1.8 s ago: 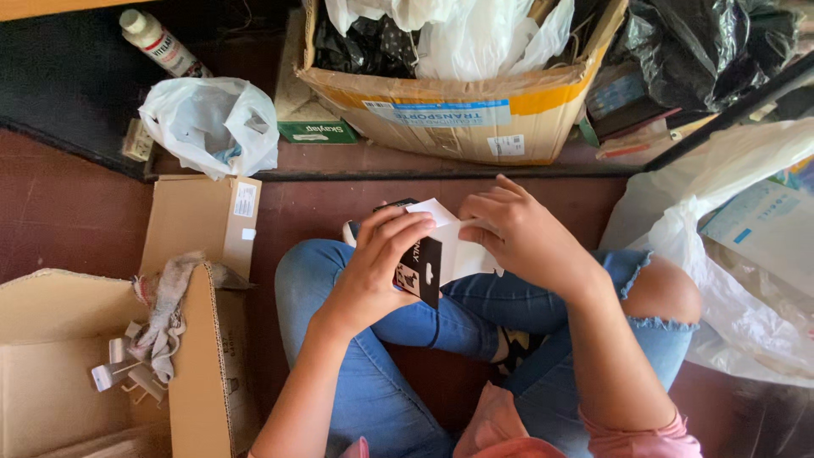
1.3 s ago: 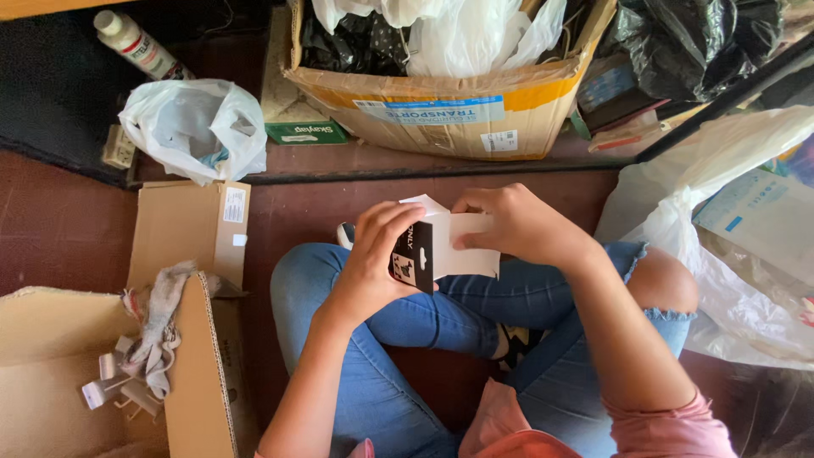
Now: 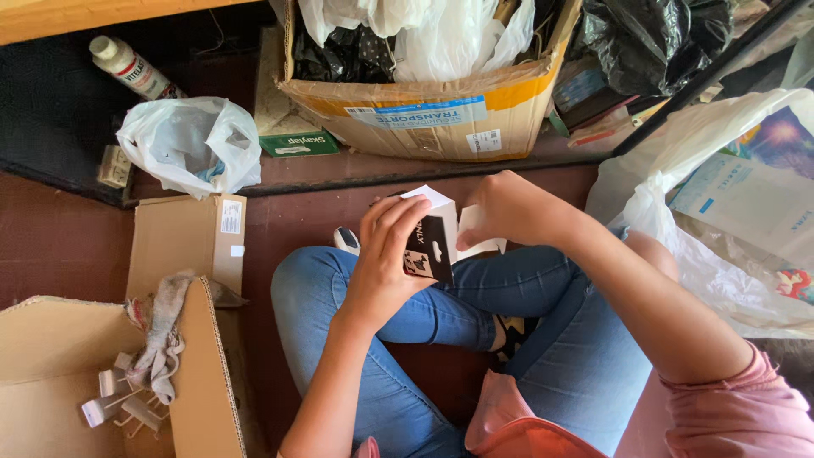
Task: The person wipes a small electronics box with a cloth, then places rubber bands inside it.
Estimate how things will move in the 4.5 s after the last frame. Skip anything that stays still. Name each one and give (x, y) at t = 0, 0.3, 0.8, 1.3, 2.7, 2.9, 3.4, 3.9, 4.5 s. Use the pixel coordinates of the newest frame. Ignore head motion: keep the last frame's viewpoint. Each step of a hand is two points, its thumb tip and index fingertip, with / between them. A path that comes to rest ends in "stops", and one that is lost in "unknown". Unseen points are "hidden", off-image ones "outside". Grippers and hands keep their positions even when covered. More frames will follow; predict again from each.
small black and red electronics box: (427, 237) (423, 229) (423, 226) (399, 213) (433, 224) (436, 224) (408, 218) (410, 223) (217, 191)
large cardboard lid flap: (481, 233) (470, 226) (470, 216) (445, 216) (509, 202) (512, 206) (516, 238) (712, 230) hidden
left hand: (447, 259)/(427, 204) (453, 254)/(413, 195) (450, 242)/(414, 203) (441, 237)/(368, 186) (470, 260)/(400, 196) (474, 260)/(403, 195) (447, 248)/(380, 203) (434, 257)/(371, 198) (264, 222)/(167, 182)
right hand: (454, 243)/(480, 227) (455, 237)/(463, 223) (453, 230)/(473, 215) (525, 232)/(478, 150) (479, 237)/(481, 210) (481, 234)/(486, 212) (514, 233)/(523, 236) (779, 215)/outside outside

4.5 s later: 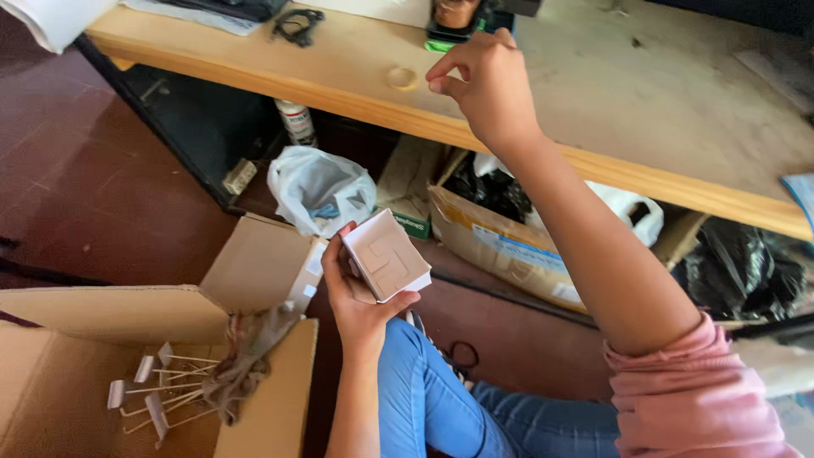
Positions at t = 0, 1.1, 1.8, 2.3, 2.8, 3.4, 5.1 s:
small black and red electronics box: (385, 256) (389, 244) (401, 247) (418, 237) (428, 245) (422, 247) (446, 253)
tan rubber band: (402, 78) (405, 78) (401, 74) (428, 153) (429, 261) (424, 271) (444, 272)
tan rubber band: (402, 78) (402, 78) (402, 78) (402, 78) (402, 78) (416, 83) (446, 217)
left hand: (416, 297)/(346, 232) (409, 283)/(358, 218) (421, 288)/(367, 221) (442, 271)/(384, 213) (465, 289)/(393, 213) (434, 292)/(394, 215) (441, 291)/(429, 222)
right hand: (434, 85)/(432, 80) (422, 76)/(416, 92) (410, 85)/(422, 85) (449, 149)/(448, 159) (438, 216)/(432, 210) (454, 101)/(451, 102) unknown

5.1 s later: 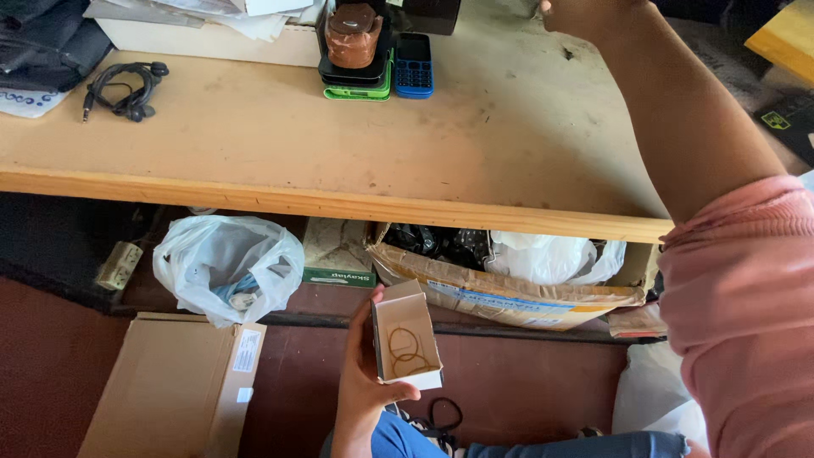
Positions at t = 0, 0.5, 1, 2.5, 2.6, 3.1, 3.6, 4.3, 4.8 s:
small black and red electronics box: (406, 337) (406, 337) (388, 359) outside outside outside outside outside outside
tan rubber band: (408, 363) (409, 364) (395, 385) hidden hidden hidden hidden outside outside
tan rubber band: (403, 343) (403, 344) (393, 376) outside outside hidden hidden outside outside
tan rubber band: hidden (535, 12) outside hidden hidden outside outside outside outside
left hand: (410, 396)/(376, 297) (411, 393)/(377, 295) (401, 425)/(360, 312) outside/(613, 447) outside/(616, 453) outside outside outside/(669, 451) outside/(694, 433)

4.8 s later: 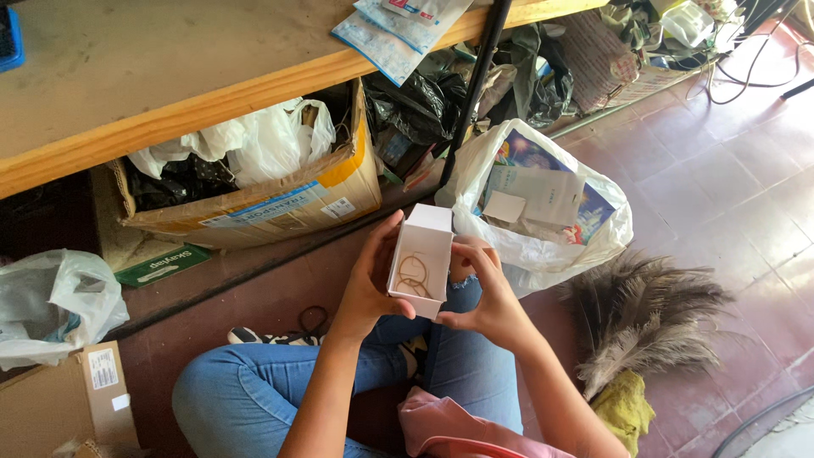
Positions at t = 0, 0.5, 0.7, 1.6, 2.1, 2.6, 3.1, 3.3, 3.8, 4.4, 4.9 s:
small black and red electronics box: (421, 262) (430, 227) (434, 218) (458, 210) (443, 218) (436, 222) (442, 199) (449, 199) (388, 231) (337, 262) (26, 257)
tan rubber band: (411, 288) (415, 247) (419, 233) (448, 221) (435, 227) (429, 231) (413, 233) (405, 234) (378, 237) (317, 274) hidden
tan rubber band: (412, 270) (417, 238) (422, 226) (453, 217) (440, 225) (433, 229) (416, 230) (407, 230) (378, 232) (316, 266) hidden
tan rubber band: (411, 279) (430, 224) (437, 214) (466, 210) (453, 218) (446, 222) (452, 201) (450, 199) (388, 225) (329, 254) hidden
tan rubber band: hidden hidden hidden hidden outside outside (590, 89) (553, 119) (397, 210) (326, 264) hidden
left hand: (418, 322)/(395, 214) (442, 278)/(387, 232) (434, 257)/(392, 223) (455, 243)/(416, 210) (443, 249)/(407, 221) (438, 255)/(403, 219) (443, 229)/(407, 206) (446, 229)/(413, 197) (397, 263)/(353, 227) (339, 302)/(291, 262) (52, 317)/outside
right hand: (432, 322)/(450, 244) (425, 275)/(472, 223) (431, 264)/(476, 216) outside outside outside (595, 91)/(587, 89) (562, 115)/(557, 104) (412, 200)/(407, 202) (378, 215)/(376, 198) (335, 206)/(332, 186)

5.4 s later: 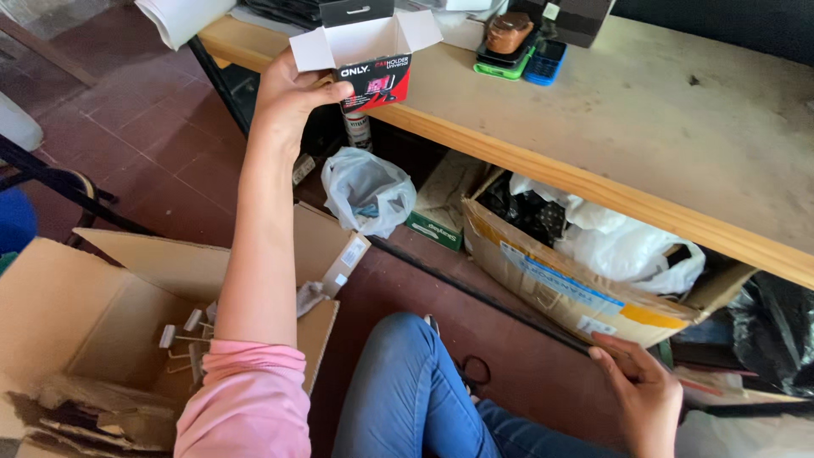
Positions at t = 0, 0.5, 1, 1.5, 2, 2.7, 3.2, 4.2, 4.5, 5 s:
small black and red electronics box: (369, 61) (307, 21) (293, 9) (314, 19) (371, 40) (357, 33) (367, 36) (648, 398) (632, 398) (622, 405)
small cardboard side flap: hidden hidden hidden hidden hidden hidden hidden (601, 356) (589, 361) (595, 387)
coiled black earphones: (359, 45) (359, 45) (359, 40) (375, 43) (435, 68) (442, 65) stops
left hand: (351, 88)/(332, 42) (283, 32)/(274, 12) (268, 19)/(268, 6) (290, 22)/(289, 7) (350, 42)/(350, 26) (343, 65)/(322, 43) (366, 41)/(352, 14) (614, 422)/(642, 342) (599, 421)/(621, 346) (599, 426)/(629, 363)
right hand: (593, 350)/(599, 337) (487, 165)/(495, 169) (373, 64)/(381, 50) (387, 60)/(386, 58) (445, 82)/(453, 66) (520, 253)/(520, 227) (591, 299)/(574, 311) (679, 424)/(685, 402) (659, 421)/(671, 419) (642, 445)/(655, 418)

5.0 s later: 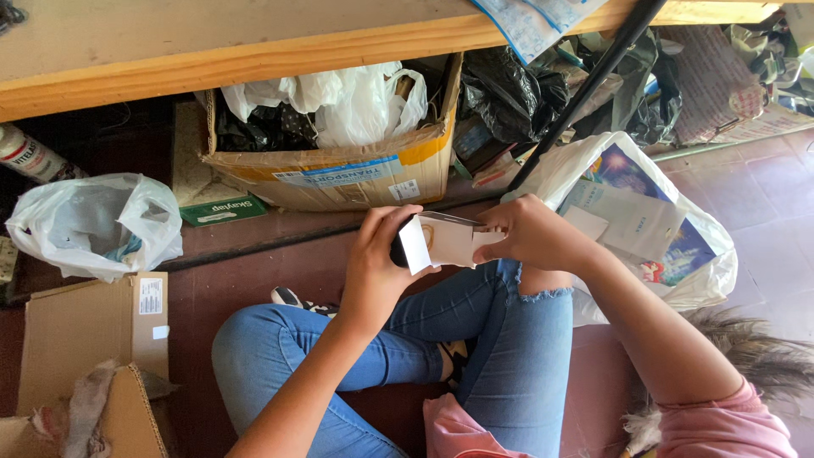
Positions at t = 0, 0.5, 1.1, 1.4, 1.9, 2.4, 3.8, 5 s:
small black and red electronics box: (439, 242) (448, 241) (442, 235) (444, 224) (474, 237) (449, 285) (443, 271) (419, 225)
small cardboard side flap: (488, 242) (496, 236) (566, 212) (600, 201) hidden hidden hidden hidden
small cardboard side flap: (415, 244) (416, 249) (401, 236) (412, 248) (521, 253) (495, 265) (488, 262) hidden
left hand: (439, 269)/(420, 207) (437, 269)/(421, 208) (454, 263)/(403, 225) (468, 249)/(415, 217) (449, 293)/(397, 243) (455, 307)/(431, 254) (432, 287)/(425, 244) (442, 251)/(380, 224)
right hand: (475, 256)/(474, 231) (487, 249)/(485, 230) (603, 224)/(654, 184) (472, 275)/(497, 232) (465, 273)/(484, 230) (506, 241)/(483, 243) (480, 269)/(498, 271) (456, 290)/(458, 239)

